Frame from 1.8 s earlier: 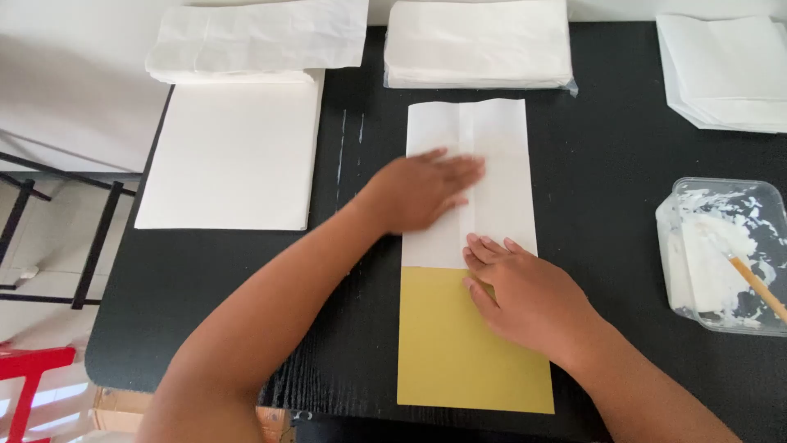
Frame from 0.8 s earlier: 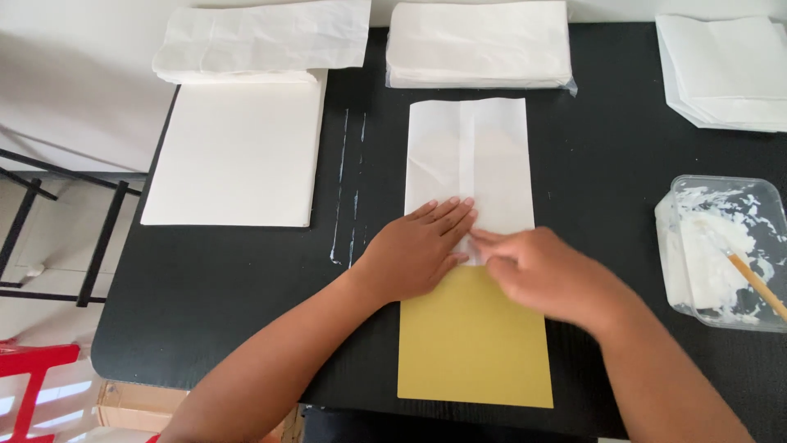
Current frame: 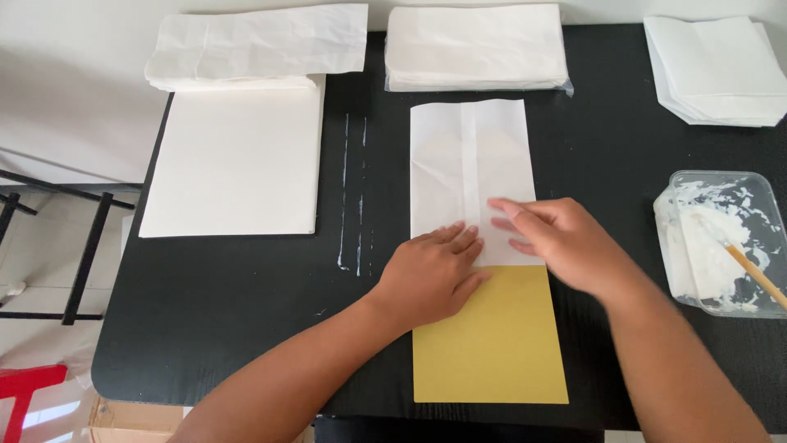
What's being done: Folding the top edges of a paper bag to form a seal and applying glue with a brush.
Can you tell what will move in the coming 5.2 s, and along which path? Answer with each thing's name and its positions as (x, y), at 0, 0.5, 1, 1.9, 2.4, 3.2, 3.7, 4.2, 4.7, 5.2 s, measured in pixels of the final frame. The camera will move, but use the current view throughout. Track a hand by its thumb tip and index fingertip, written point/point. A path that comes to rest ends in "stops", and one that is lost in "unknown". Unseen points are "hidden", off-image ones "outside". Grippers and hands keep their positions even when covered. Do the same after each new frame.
left hand: (485, 275)/(481, 243) (487, 286)/(479, 245) (460, 251)/(474, 238) (473, 191)/(472, 156) (474, 201)/(476, 167) (489, 302)/(484, 283) (476, 288)/(481, 257) (471, 286)/(475, 262) (461, 245)/(469, 230) (430, 181)/(423, 155)
right hand: (504, 211)/(488, 205) (463, 188)/(467, 161) (459, 142)/(461, 118) (480, 266)/(469, 234) (478, 275)/(467, 236) (498, 258)/(475, 227) (493, 253)/(478, 214) (463, 152)/(459, 132) (550, 184)/(530, 172) (504, 161)/(512, 144)

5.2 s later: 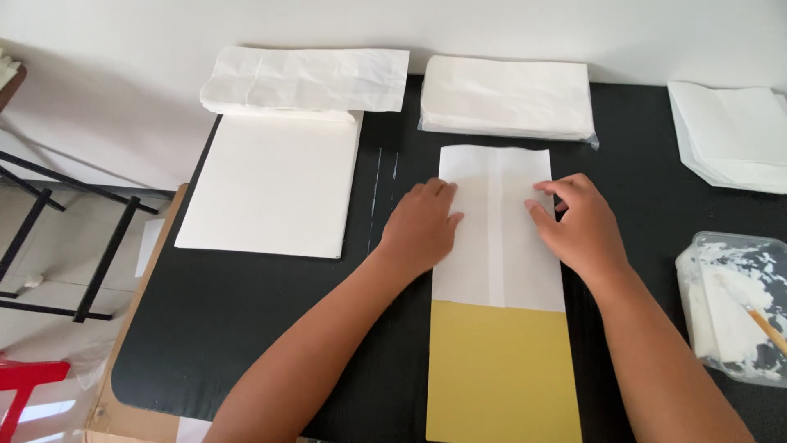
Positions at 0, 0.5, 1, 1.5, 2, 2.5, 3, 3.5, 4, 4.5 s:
left hand: (457, 217)/(451, 191) (457, 202)/(452, 178) (459, 202)/(462, 175) (449, 198)/(461, 188) (447, 202)/(464, 195) (447, 226)/(467, 212) (474, 215)/(480, 188) (483, 229)/(495, 200) (490, 255)/(497, 240) (488, 264)/(495, 246)
right hand: (532, 205)/(539, 189) (523, 210)/(536, 183) (536, 197)/(545, 177) (541, 204)/(557, 173) (550, 212)/(551, 173) (541, 219)/(537, 189) (538, 215)/(531, 193) (518, 231)/(512, 201) (520, 234)/(510, 205) (518, 235)/(501, 211)

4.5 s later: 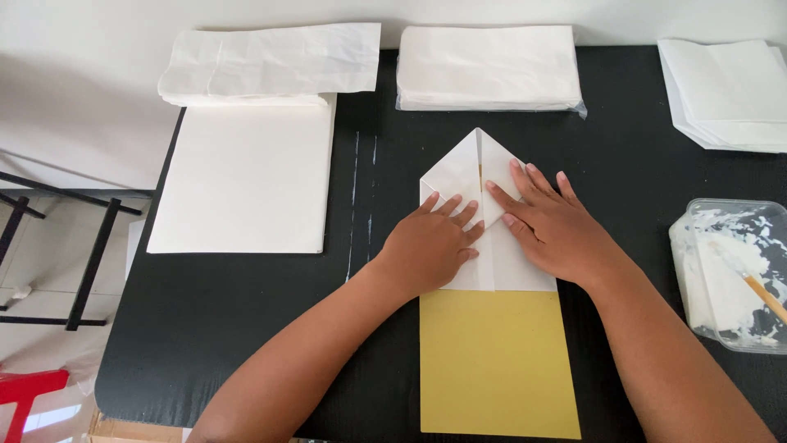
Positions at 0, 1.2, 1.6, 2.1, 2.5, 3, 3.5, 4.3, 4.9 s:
left hand: (475, 248)/(482, 228) (483, 253)/(486, 229) (471, 240)/(480, 232) (469, 223)/(489, 199) (497, 184)/(492, 143) (514, 207)/(531, 171) (521, 197)/(526, 139) (515, 200)/(524, 172) (497, 167)/(484, 133)
right hand: (505, 216)/(487, 191) (506, 217)/(488, 193) (517, 261)/(502, 224) (483, 273)/(479, 233) (481, 275)/(479, 233) (529, 233)/(513, 220) (519, 224)/(523, 190) stops

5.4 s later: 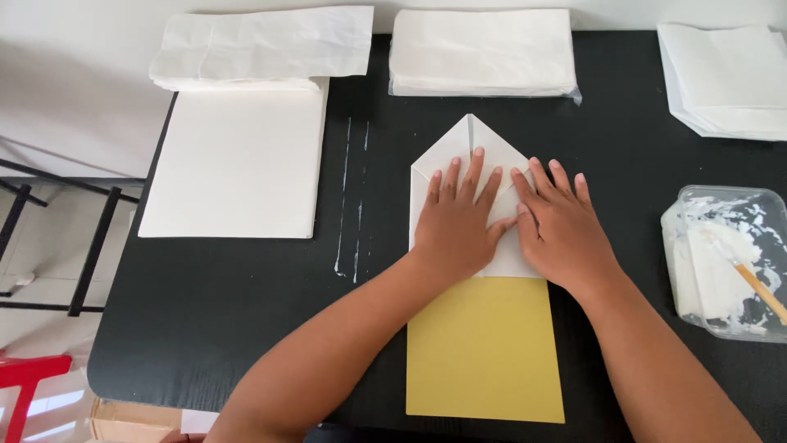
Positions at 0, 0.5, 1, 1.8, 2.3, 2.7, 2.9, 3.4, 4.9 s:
left hand: (515, 218)/(499, 172) (502, 233)/(488, 183) (517, 228)/(485, 182) (516, 224)/(489, 171) (516, 225)/(490, 172) (495, 219)/(487, 176) (482, 207)/(484, 176) (458, 208)/(490, 181) (460, 187)/(467, 175)
right hand: (522, 208)/(514, 175) (461, 200)/(448, 164) (441, 144)/(428, 146) (475, 136)/(459, 114) (474, 132)/(485, 112) (517, 201)/(510, 186) (516, 205)/(506, 176) (522, 210)/(505, 172) (482, 177)/(480, 175)

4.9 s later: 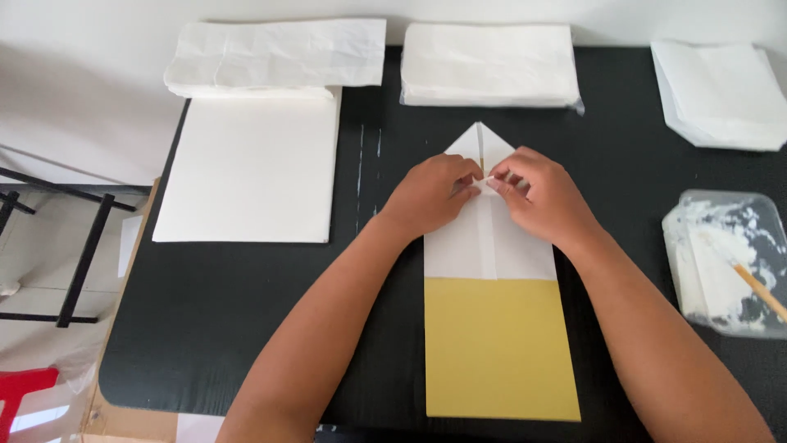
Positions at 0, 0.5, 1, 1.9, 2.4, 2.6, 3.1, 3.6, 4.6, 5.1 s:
left hand: (473, 192)/(480, 181) (463, 183)/(471, 171) (457, 198)/(464, 192) (495, 215)/(481, 176) (507, 230)/(478, 173) (518, 242)/(495, 187) (506, 232)/(491, 178) (491, 211)/(487, 171) (521, 186)/(518, 153) (490, 145)/(478, 112)
right hand: (494, 183)/(492, 181) (488, 172)/(488, 170) (487, 171)/(487, 159) (513, 212)/(502, 189) (511, 213)/(505, 196) (510, 207)/(507, 205) (518, 204)/(514, 203) (497, 206)/(497, 173) (510, 201)/(516, 168) (513, 193)/(516, 170)

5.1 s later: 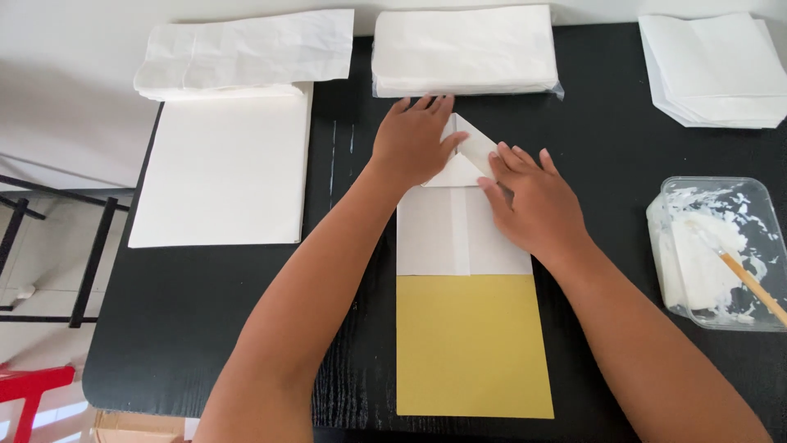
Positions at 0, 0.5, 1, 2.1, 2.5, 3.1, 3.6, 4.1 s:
left hand: (462, 134)/(450, 99) (460, 131)/(464, 103) (450, 122)/(460, 102) (455, 116)/(463, 101) (448, 110)/(462, 99) (455, 124)/(460, 110) (447, 146)/(448, 120) (446, 131)/(447, 123)
right hand: (484, 184)/(490, 159) (473, 180)/(461, 166) (468, 183)/(460, 169) (461, 195)/(458, 171) stops

